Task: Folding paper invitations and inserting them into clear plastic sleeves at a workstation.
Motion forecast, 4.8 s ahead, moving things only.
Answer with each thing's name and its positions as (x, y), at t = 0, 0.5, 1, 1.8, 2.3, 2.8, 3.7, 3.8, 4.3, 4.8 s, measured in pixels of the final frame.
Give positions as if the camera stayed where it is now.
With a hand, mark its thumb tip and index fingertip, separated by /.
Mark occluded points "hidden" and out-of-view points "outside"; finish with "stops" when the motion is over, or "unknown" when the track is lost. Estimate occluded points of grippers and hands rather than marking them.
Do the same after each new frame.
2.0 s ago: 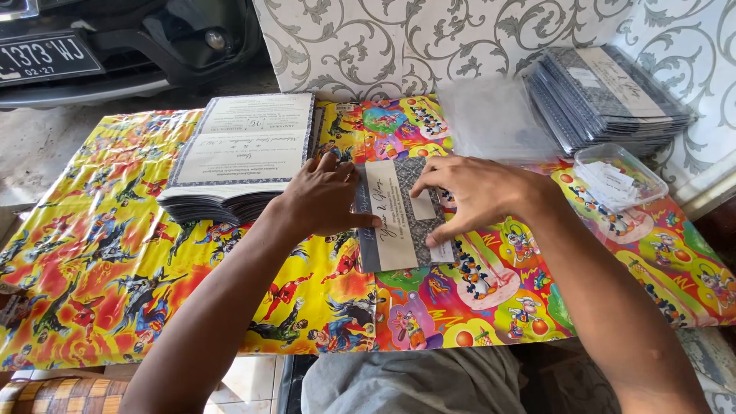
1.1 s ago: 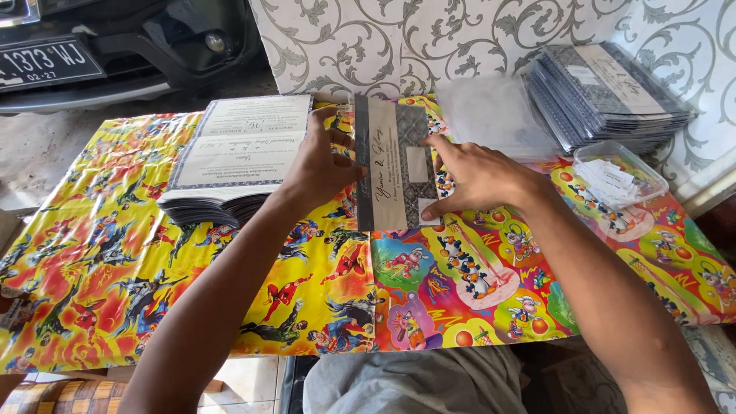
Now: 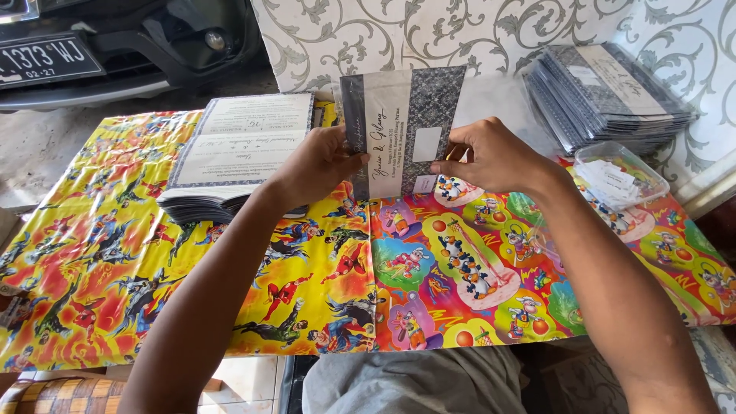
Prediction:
folded invitation in clear plastic sleeve: (400, 135) (402, 136) (396, 130) (382, 118) (384, 136) (379, 134) stops
left hand: (369, 159)/(383, 147) (368, 160)/(380, 151) (363, 165)/(369, 142) (367, 177)/(345, 107) (358, 179)/(359, 163) (352, 179)/(358, 162) (337, 167)/(307, 132) (338, 171)/(302, 144) (304, 212)/(275, 196) (283, 190)/(279, 191)
right hand: (435, 166)/(444, 171) (435, 166)/(446, 172) (433, 180)/(435, 176) (426, 152)/(423, 126) (422, 155)/(417, 149) (409, 174)/(405, 161) (410, 176)/(408, 155) (410, 175)/(413, 156) (412, 176)/(415, 163) (410, 176)/(416, 167)

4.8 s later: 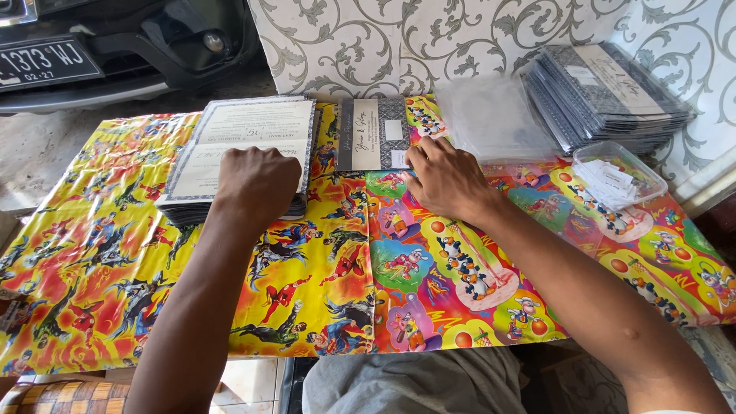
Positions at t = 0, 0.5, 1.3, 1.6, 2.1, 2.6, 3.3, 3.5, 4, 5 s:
cream paper invitation with dark border: (246, 145) (249, 154) (312, 143) (313, 113) (366, 141) (400, 195) (387, 158) (386, 127) (367, 96) (390, 79)
left hand: (281, 192)/(278, 193) (308, 170)/(307, 174) (383, 150)/(372, 125) (371, 140)/(360, 103) (337, 111)/(311, 70) (382, 144)/(354, 94) (342, 110)/(324, 107) (323, 101)/(305, 99) (302, 96)/(283, 90) (313, 92)/(300, 86)
right hand: (408, 177)/(414, 168) (408, 177)/(412, 162) (362, 199)/(362, 169) (397, 151)/(390, 137) (454, 111)/(430, 106) (455, 99)/(418, 115) (460, 99)/(466, 74) (464, 101)/(468, 82) (417, 147)/(422, 112) (434, 123)/(446, 101)

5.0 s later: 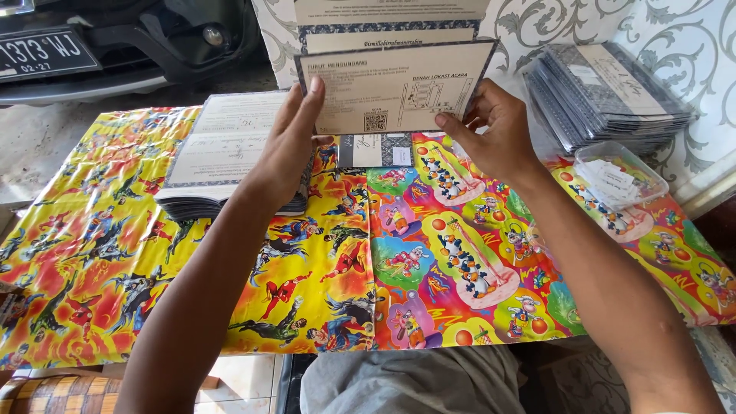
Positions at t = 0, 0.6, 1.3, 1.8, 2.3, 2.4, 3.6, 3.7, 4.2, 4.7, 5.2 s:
cream paper invitation with dark border: (393, 75) (396, 132) (394, 171) (386, 183) stops
left hand: (317, 87)/(302, 81) (347, 128)/(332, 98) (347, 172)/(344, 119) (351, 187)/(351, 142) (354, 187)/(348, 153) (354, 187)/(348, 153) (357, 187)/(350, 156) (357, 185)/(350, 155) (354, 187)/(351, 156) (354, 186)/(356, 156) (355, 187)/(357, 158)
right hand: (438, 120)/(450, 99) (445, 121)/(465, 79) (433, 158)/(452, 101) (383, 202)/(409, 201) (359, 233)/(398, 226) (356, 233)/(397, 226) (337, 239)/(396, 223) (336, 240)/(395, 222) (346, 237)/(398, 228) (358, 233)/(406, 229) (376, 224)/(418, 219)

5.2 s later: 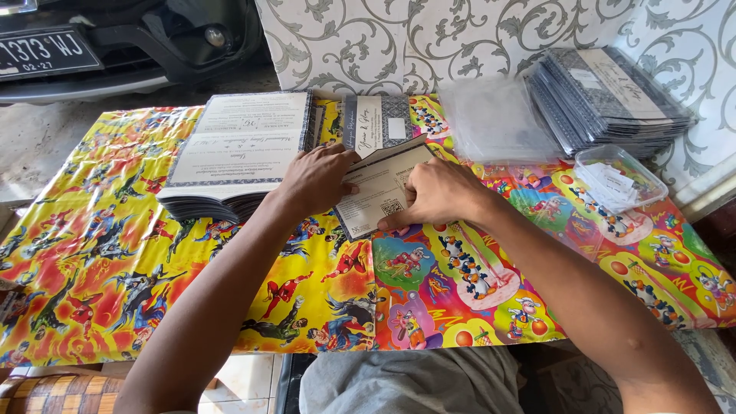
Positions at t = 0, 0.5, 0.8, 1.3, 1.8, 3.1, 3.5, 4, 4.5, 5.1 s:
left hand: (357, 187)/(359, 159) (369, 196)/(357, 163) (374, 203)/(359, 161) stops
right hand: (377, 224)/(420, 219) (383, 224)/(425, 222) (385, 223)/(425, 223) (407, 210)/(439, 213) (433, 200)/(470, 201) (464, 188)/(492, 189) (357, 219)/(404, 220) (354, 236)/(395, 231) (347, 233)/(393, 232) (363, 233)/(413, 230)

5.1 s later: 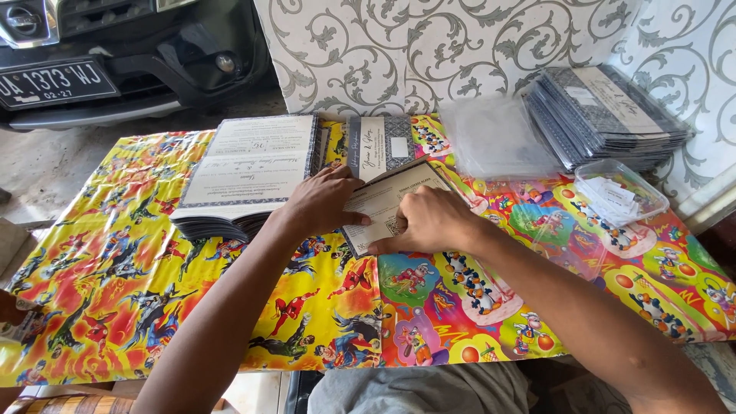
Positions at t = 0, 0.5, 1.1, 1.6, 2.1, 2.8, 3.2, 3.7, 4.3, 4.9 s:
right hand: (367, 250)/(417, 246) (427, 221)/(468, 219) (442, 218)/(480, 216) (459, 212)/(489, 212) (466, 208)/(496, 206) (355, 247)/(402, 247) (358, 247)/(403, 245) (380, 235)/(431, 235) (444, 212)/(487, 209) (467, 207)/(493, 206)

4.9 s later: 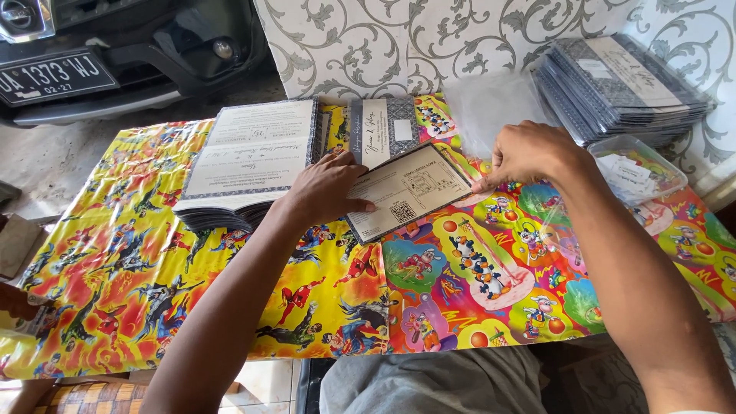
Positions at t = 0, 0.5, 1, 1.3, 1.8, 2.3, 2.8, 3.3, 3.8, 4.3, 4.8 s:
left hand: (379, 207)/(367, 169) (381, 207)/(366, 168) (380, 207)/(367, 169) (380, 208)/(367, 170) (380, 207)/(368, 169) (378, 208)/(369, 170) (378, 207)/(369, 170) (379, 208)/(373, 175) (347, 193)/(348, 188) (346, 201)/(344, 194) (350, 198)/(345, 194)
right hand: (474, 191)/(501, 189) (397, 209)/(439, 208) (369, 238)/(413, 230) (367, 240)/(410, 234) (364, 239)/(412, 234) (398, 226)/(440, 220) (462, 199)/(491, 194) (426, 174)/(431, 167) (394, 199)/(401, 189) (385, 201)/(396, 183) (366, 216)/(372, 187)

